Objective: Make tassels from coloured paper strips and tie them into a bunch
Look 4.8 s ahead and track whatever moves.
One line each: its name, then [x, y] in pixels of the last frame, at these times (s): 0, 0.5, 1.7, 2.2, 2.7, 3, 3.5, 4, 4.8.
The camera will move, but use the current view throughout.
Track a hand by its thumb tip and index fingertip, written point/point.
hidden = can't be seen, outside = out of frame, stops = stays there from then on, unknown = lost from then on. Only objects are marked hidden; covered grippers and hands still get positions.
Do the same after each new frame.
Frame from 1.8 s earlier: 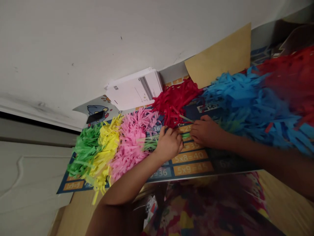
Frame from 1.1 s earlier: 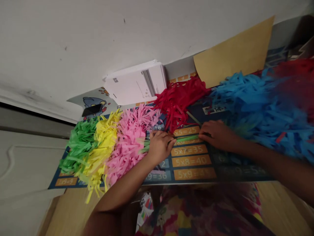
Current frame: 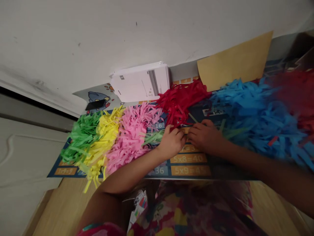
light green paper tassel: [187, 138] [185, 139] [182, 134] [196, 172] [195, 182] [189, 173] [178, 164] [179, 170] [186, 171]
small metallic twist tie: hidden hidden hidden hidden hidden hidden [204, 105] [206, 120] [194, 147]
left hand: [185, 139]/[184, 138] [177, 139]/[177, 139] [182, 140]/[181, 139] [188, 168]/[196, 168] [192, 165]/[197, 162] [181, 161]/[181, 161] [176, 151]/[177, 156] [184, 145]/[183, 146] [191, 149]/[190, 151]
right hand: [190, 135]/[192, 138] [196, 135]/[197, 137] [186, 137]/[190, 140] [193, 170]/[195, 171] [193, 162]/[197, 161] [194, 146]/[195, 150] [203, 104]/[202, 106] [204, 119]/[202, 119] [197, 149]/[191, 148]

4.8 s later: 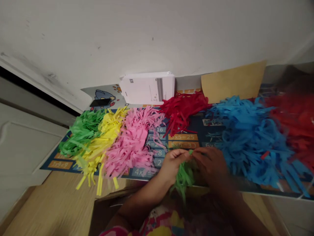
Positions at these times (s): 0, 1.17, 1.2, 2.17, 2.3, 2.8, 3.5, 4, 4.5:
light green paper tassel: [184, 175] [188, 172] [189, 172] [187, 171] [186, 171] [184, 170] [202, 183] [187, 186] [178, 172]
thin white ribbon: outside outside outside outside outside outside [229, 147] [208, 155] [198, 153]
small metallic twist tie: [193, 153] [197, 157] [197, 157] [196, 159] [195, 160] hidden hidden hidden hidden
left hand: [191, 154]/[189, 156] [193, 157]/[195, 158] [193, 157]/[195, 158] [194, 160]/[195, 158] [193, 159]/[196, 160] [188, 159]/[185, 157] [216, 164]/[209, 164] [194, 173]/[191, 179] [179, 156]/[178, 156]
right hand: [196, 155]/[190, 154] [199, 158]/[198, 158] [199, 158]/[198, 158] [200, 159]/[195, 159] [200, 159]/[195, 159] outside/[306, 142] [238, 152]/[231, 154] [230, 133]/[228, 134] [212, 151]/[211, 153]

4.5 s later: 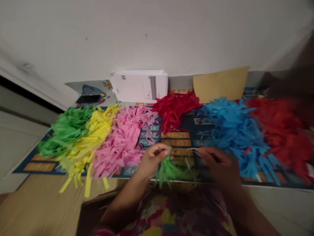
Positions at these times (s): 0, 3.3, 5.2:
thin white ribbon: [189, 151] [270, 168] [279, 174]
right hand: [201, 148]/[200, 150] [289, 116]/[294, 117] [308, 120]/[296, 120]

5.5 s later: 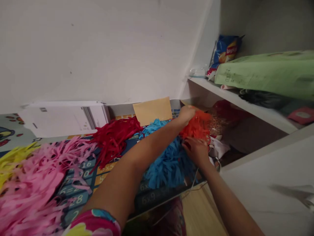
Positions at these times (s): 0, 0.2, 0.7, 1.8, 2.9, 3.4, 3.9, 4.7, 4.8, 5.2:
orange paper tassel: [197, 125] [197, 116] [111, 134] [104, 187] [81, 188] [123, 192] [118, 190] [119, 189] [119, 190] [120, 186]
left hand: [199, 106]/[199, 109] [196, 94]/[198, 95] [82, 141]/[90, 131] [91, 217]/[100, 189] [47, 219]/[66, 190] [119, 206]/[124, 193] [102, 195]/[104, 196] [108, 186]/[104, 189] [108, 185]/[106, 185] [108, 206]/[112, 193]
right hand: [184, 144]/[183, 142] [183, 148]/[183, 147] [100, 201]/[100, 181] [102, 184]/[102, 187] unknown

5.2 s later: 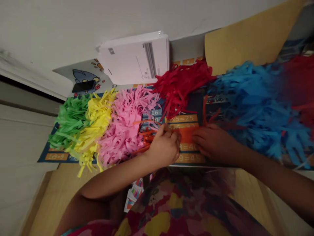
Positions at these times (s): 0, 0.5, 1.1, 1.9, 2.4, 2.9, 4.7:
orange paper tassel: [186, 136] [184, 134] [183, 132] [183, 132] [182, 131] stops
left hand: [180, 148]/[180, 139] [173, 139]/[175, 136] [172, 131]/[169, 135] [180, 139]/[179, 131] [173, 134]/[173, 134] [170, 131]/[167, 133] [176, 133]/[177, 134]
right hand: [197, 144]/[195, 143] [194, 140]/[194, 137] [194, 127]/[198, 131] [191, 135]/[191, 135] [190, 131]/[191, 132] [193, 128]/[195, 130] [187, 129]/[186, 131]

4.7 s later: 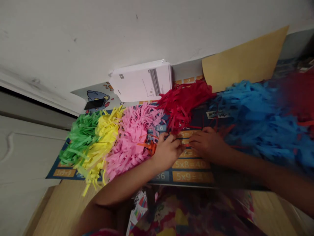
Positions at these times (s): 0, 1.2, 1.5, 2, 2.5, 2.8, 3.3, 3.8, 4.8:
orange paper tassel: [186, 146] [201, 187] [188, 175] [178, 178] [186, 180] [190, 182] [189, 181] [188, 183] [193, 180]
small metallic twist tie: hidden hidden hidden [209, 111] [193, 148] [210, 157] [202, 157] [202, 158] [204, 161]
left hand: [182, 147]/[183, 148] [202, 170]/[205, 168] [183, 153]/[182, 154] [178, 146]/[178, 148] [187, 154]/[185, 151] [192, 158]/[189, 153] [197, 160]/[201, 161] [199, 160]/[205, 160] [203, 164]/[205, 165]
right hand: [193, 144]/[192, 146] [201, 168]/[203, 164] [204, 129]/[202, 127] [211, 111]/[211, 114] [201, 153]/[193, 149] [205, 153]/[200, 150] [207, 158]/[207, 151] [206, 159]/[206, 155] [207, 161]/[206, 158]

